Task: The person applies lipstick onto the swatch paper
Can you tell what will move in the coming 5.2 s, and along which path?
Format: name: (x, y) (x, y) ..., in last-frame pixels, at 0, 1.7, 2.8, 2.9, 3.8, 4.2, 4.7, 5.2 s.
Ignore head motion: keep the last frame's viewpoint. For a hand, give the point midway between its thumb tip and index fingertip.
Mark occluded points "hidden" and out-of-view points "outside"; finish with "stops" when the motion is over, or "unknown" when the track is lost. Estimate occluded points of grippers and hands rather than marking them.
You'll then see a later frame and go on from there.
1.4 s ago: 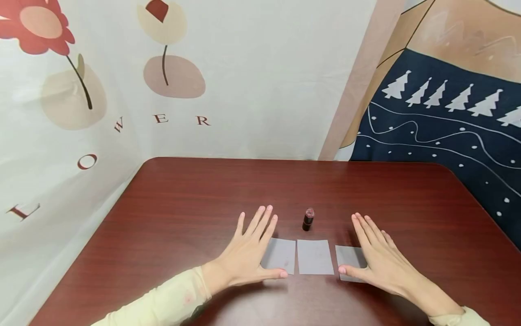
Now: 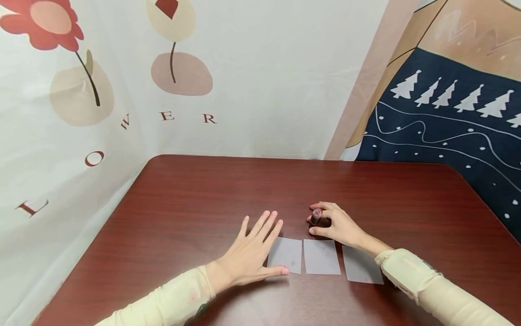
black lipstick tube: (314, 224) (373, 222) (367, 226) (366, 227) (362, 227) (354, 217) (337, 211) (327, 219)
pink-topped lipstick cap: (317, 216) (256, 211) (263, 214) stops
left hand: (277, 244) (256, 219) (258, 219) (258, 218) (251, 203) (292, 231) (322, 211) (316, 215)
right hand: (302, 226) (368, 225) (358, 228) (358, 228) (356, 229) (348, 224) (331, 217) (326, 225)

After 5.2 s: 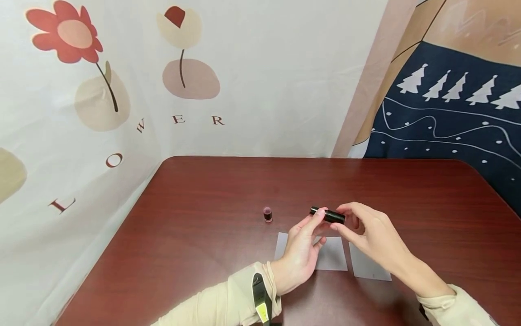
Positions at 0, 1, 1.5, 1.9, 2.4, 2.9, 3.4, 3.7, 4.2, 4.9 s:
black lipstick tube: (328, 215) (328, 223) (328, 220) (329, 221) (329, 221) (330, 222) (329, 223) stops

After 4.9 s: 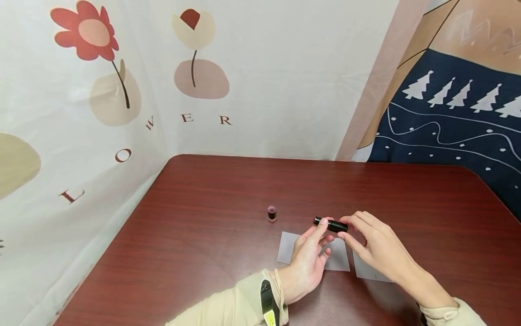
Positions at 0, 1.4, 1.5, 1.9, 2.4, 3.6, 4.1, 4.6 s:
black lipstick tube: (331, 225) (330, 225) (330, 225) (327, 223) (322, 222) (307, 225) stops
left hand: (322, 219) (321, 220) (320, 219) (321, 221) (274, 245) (281, 247) stops
right hand: (332, 228) (331, 232) (331, 232) (326, 231) (315, 226) (299, 227) stops

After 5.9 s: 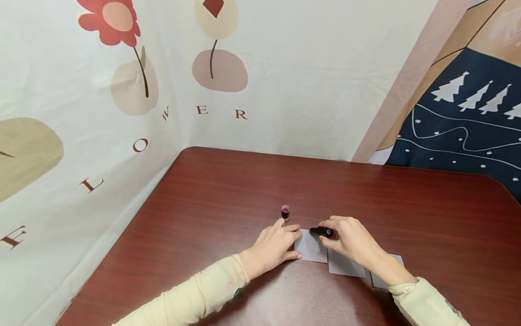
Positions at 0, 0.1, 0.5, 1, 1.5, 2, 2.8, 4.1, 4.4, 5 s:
black lipstick tube: (322, 232) (321, 232) (322, 233) (322, 235) (321, 238) (322, 240) (322, 242) (322, 246) stops
right hand: (314, 232) (313, 233) (313, 235) (314, 237) (313, 239) (314, 241) (313, 244) (313, 249) stops

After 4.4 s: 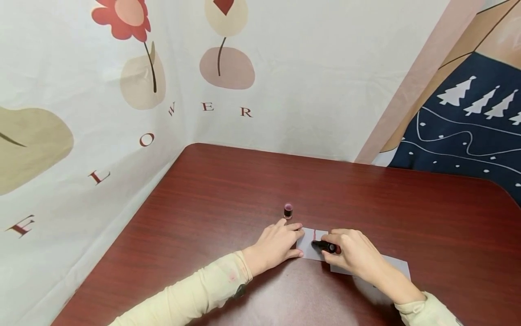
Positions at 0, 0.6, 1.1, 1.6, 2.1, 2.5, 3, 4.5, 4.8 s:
black lipstick tube: (324, 245) (324, 247) (324, 249) (326, 251) (326, 253) (326, 253) (326, 255) stops
right hand: (315, 248) (316, 250) (316, 252) (317, 254) (319, 257) (318, 257) (318, 259) (319, 262) (319, 263)

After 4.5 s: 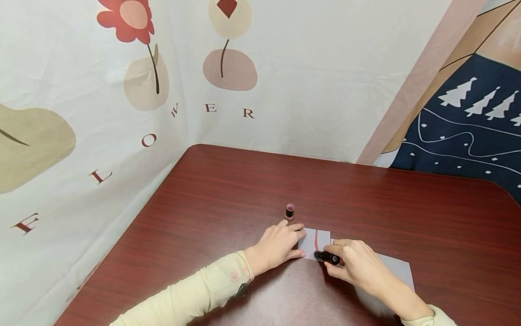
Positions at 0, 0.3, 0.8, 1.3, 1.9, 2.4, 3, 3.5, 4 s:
black lipstick tube: (327, 257) (327, 258) (328, 259) (327, 260) (327, 262) (326, 263) (328, 265) (362, 237) (368, 238)
left hand: (298, 246) (298, 246) (299, 245) (298, 245) (298, 246) (298, 246) (297, 246) (297, 246) (327, 254)
right hand: (320, 262) (321, 263) (320, 263) (318, 264) (318, 265) (318, 266) (319, 266) (354, 238) (361, 235)

